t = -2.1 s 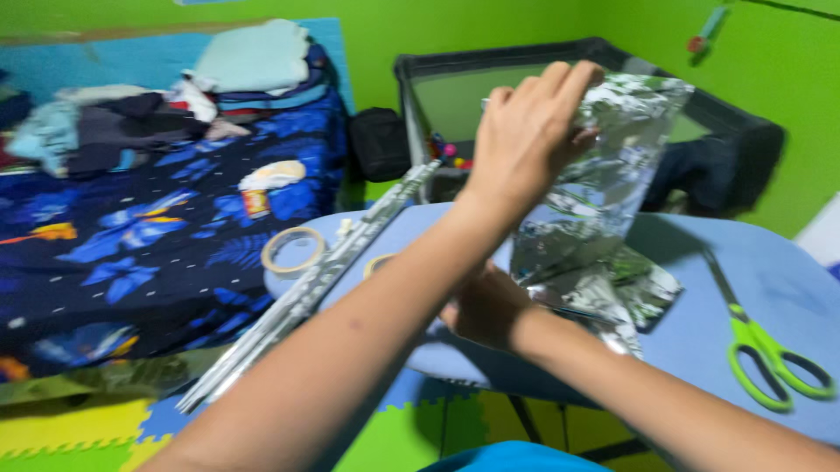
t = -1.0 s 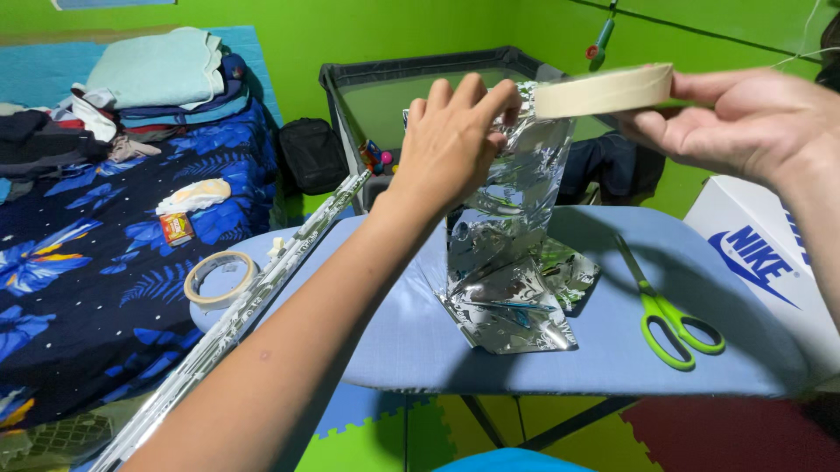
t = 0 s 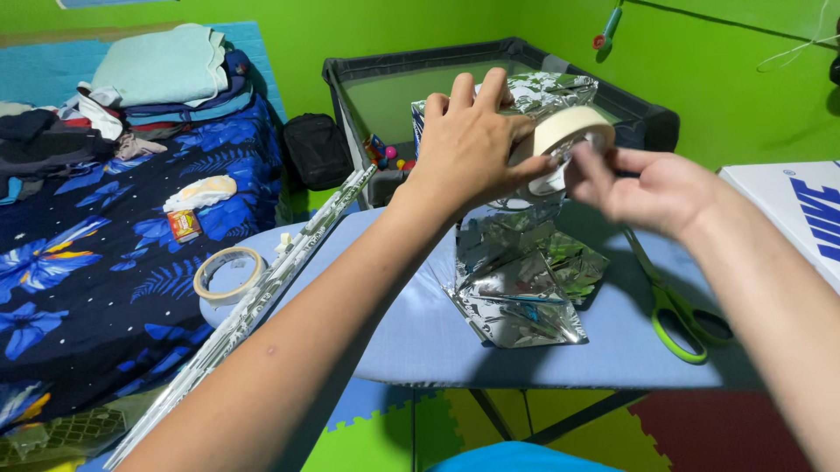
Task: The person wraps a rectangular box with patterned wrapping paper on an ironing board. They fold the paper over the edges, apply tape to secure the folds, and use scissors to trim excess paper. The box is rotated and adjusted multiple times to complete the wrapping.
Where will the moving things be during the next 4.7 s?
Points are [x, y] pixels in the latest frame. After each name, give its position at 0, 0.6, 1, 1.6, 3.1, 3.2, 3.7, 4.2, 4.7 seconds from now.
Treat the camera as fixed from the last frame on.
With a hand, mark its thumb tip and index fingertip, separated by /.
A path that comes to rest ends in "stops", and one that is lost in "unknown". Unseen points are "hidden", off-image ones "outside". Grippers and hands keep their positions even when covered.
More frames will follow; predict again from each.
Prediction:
wide masking tape roll: [567, 151] [540, 160] [538, 166] [539, 173] [533, 171] [533, 169] [539, 167] [541, 167] [569, 151]
right hand: [613, 149]/[585, 145] [570, 136]/[584, 128] [557, 141]/[585, 134] [576, 143]/[584, 142] [569, 140]/[575, 131] [568, 140]/[575, 133] [582, 134]/[591, 139] [578, 128]/[580, 132] [685, 98]/[683, 109]

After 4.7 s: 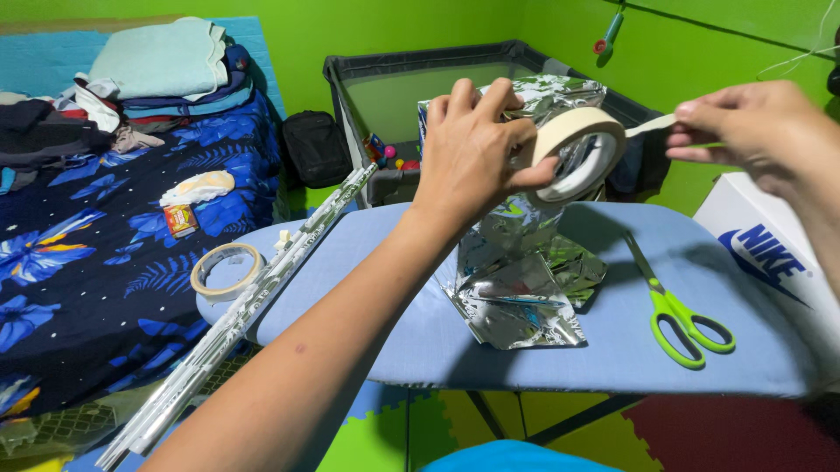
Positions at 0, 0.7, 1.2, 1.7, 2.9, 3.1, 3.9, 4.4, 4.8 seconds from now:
wide masking tape roll: [572, 157] [583, 129] [578, 142] [576, 153] [574, 157] [570, 156] [576, 156] [574, 155] [575, 149]
torn scrap of masking tape: [652, 126] [647, 214] [622, 308] stops
left hand: [556, 170]/[525, 142] [555, 129]/[527, 117] [541, 120]/[526, 110] [538, 125]/[525, 115] stops
right hand: [686, 107]/[683, 118] [649, 208]/[641, 198] [648, 232]/[636, 224] [595, 133]/[616, 87] [586, 126]/[594, 92] [576, 120]/[593, 94] [587, 124]/[597, 98] [591, 122]/[602, 93] [575, 112]/[592, 91]

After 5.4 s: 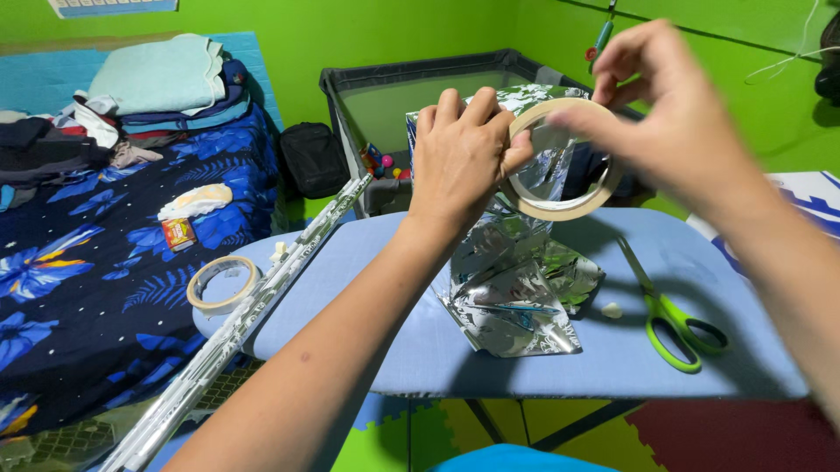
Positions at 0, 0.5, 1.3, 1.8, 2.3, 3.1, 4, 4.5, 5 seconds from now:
wide masking tape roll: [562, 159] [560, 171] [557, 167] [562, 167] [564, 170] [567, 139] [568, 190] [528, 189] [539, 194]
left hand: [525, 133]/[504, 131] [533, 142]/[506, 140] [532, 138]/[504, 140] [532, 142]/[502, 142] [536, 143]/[504, 143] [526, 122]/[504, 129] [518, 142]/[583, 123] [574, 145]/[546, 103] [590, 157]/[546, 129]
right hand: [569, 108]/[600, 82] [604, 123]/[600, 109] [599, 124]/[602, 109] [606, 126]/[614, 118] [616, 125]/[605, 112] [741, 127]/[741, 114] [608, 52]/[605, 59] [564, 83]/[571, 52] [587, 69]/[610, 47]

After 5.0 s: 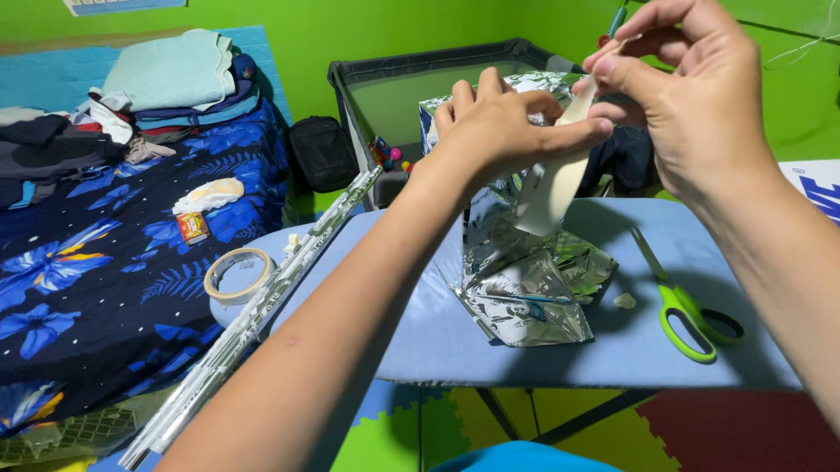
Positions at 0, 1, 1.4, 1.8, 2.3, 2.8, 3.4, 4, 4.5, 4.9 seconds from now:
wide masking tape roll: [551, 184] [568, 177] [528, 210] [525, 226] [553, 214] [535, 228] [562, 218] [549, 241] [538, 235] [533, 240]
green-handled scissors: [677, 302] [677, 302] [677, 302] [677, 302] [677, 302] [677, 302] [676, 303] [724, 245] [699, 227] [685, 216]
left hand: [605, 145]/[559, 118] [546, 224]/[566, 99] [579, 211]/[548, 118] [586, 213]/[536, 162] [615, 196]/[562, 145] [570, 153]/[559, 139] [576, 142]/[561, 129] [561, 170]/[549, 158] [558, 175]/[552, 162] [552, 182]/[549, 165]
right hand: [603, 54]/[627, 31] [589, 32]/[590, 31] [575, 80]/[575, 62] [604, 93]/[617, 79] [621, 66]/[624, 52] [588, 106]/[571, 77] [668, 339]/[718, 329] [759, 271]/[753, 256] [742, 255]/[717, 226] [719, 236]/[702, 215]

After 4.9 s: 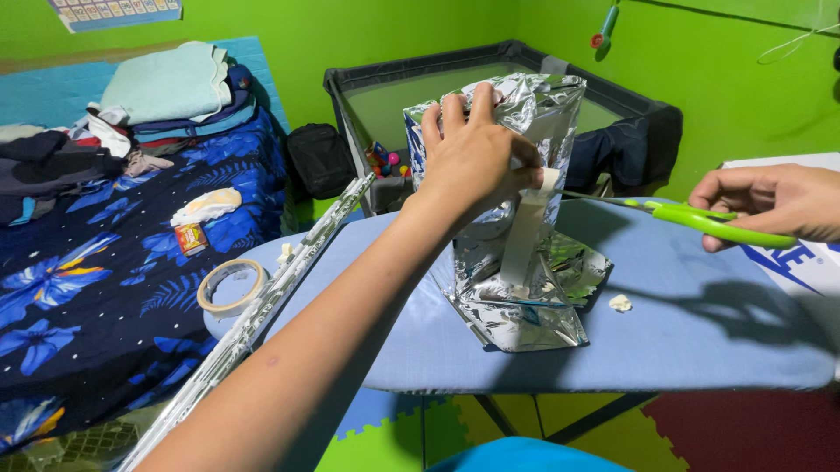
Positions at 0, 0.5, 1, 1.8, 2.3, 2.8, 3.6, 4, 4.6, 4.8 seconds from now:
wide masking tape roll: [522, 243] [522, 251] [510, 321] [534, 342] [569, 278] [566, 276] [566, 276] [566, 276] [600, 215] [602, 198]
green-handled scissors: [676, 214] [659, 218] [652, 248] [644, 271] stops
crumpled piece of masking tape: hidden hidden [538, 181] [543, 153] [541, 159] [544, 149] [660, 246] [655, 238] stops
left hand: [540, 184]/[536, 167] [534, 194]/[530, 173] [531, 186]/[523, 168] [544, 166]/[530, 151] [541, 168]/[522, 156] [541, 172]/[525, 159] [535, 120]/[515, 71] [510, 117]/[513, 90] [521, 129]/[535, 130] [530, 143]/[543, 142]
right hand: [713, 232]/[696, 211] [698, 239]/[690, 219] [687, 263]/[682, 253] [594, 361]/[562, 334] [580, 283]/[568, 247] [550, 159]/[546, 154] [655, 256]/[685, 216] [635, 259]/[622, 245] [667, 182]/[634, 191] [678, 175]/[658, 185]

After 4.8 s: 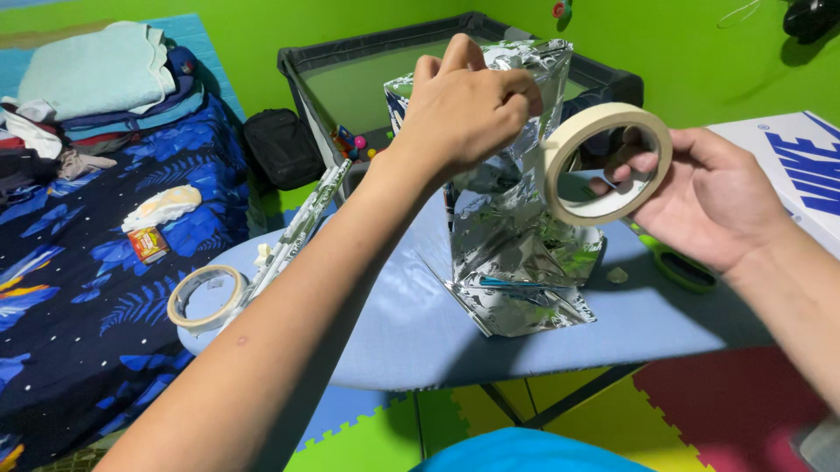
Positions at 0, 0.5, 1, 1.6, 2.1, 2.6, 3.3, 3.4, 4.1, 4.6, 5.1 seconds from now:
wide masking tape roll: [606, 165] [576, 175] [562, 198] [578, 222] [560, 240] [519, 248] [523, 238] [523, 241] [520, 245] [520, 245] [641, 242]
green-handled scissors: [669, 260] [669, 260] [669, 260] [669, 260] [669, 260] [668, 252] [664, 238] [643, 234] [688, 231] [700, 264] [700, 264]
left hand: [517, 111]/[529, 110] [539, 156]/[535, 130] [526, 151]/[524, 132] [528, 153]/[523, 128] [540, 148]/[534, 120] [516, 160]/[529, 120] [518, 151]/[524, 133] [519, 150]/[524, 133] [522, 148]/[522, 129] [531, 145]/[524, 124] [529, 141]/[520, 116]
right hand: [669, 137]/[650, 149] [620, 154]/[594, 155] [570, 182]/[562, 197] [586, 230]/[576, 224] [588, 230]/[581, 253] [686, 279]/[711, 271] [713, 279]/[694, 242] [697, 266]/[679, 238] [697, 243]/[702, 239] [580, 235]/[583, 206] [655, 231]/[686, 227]

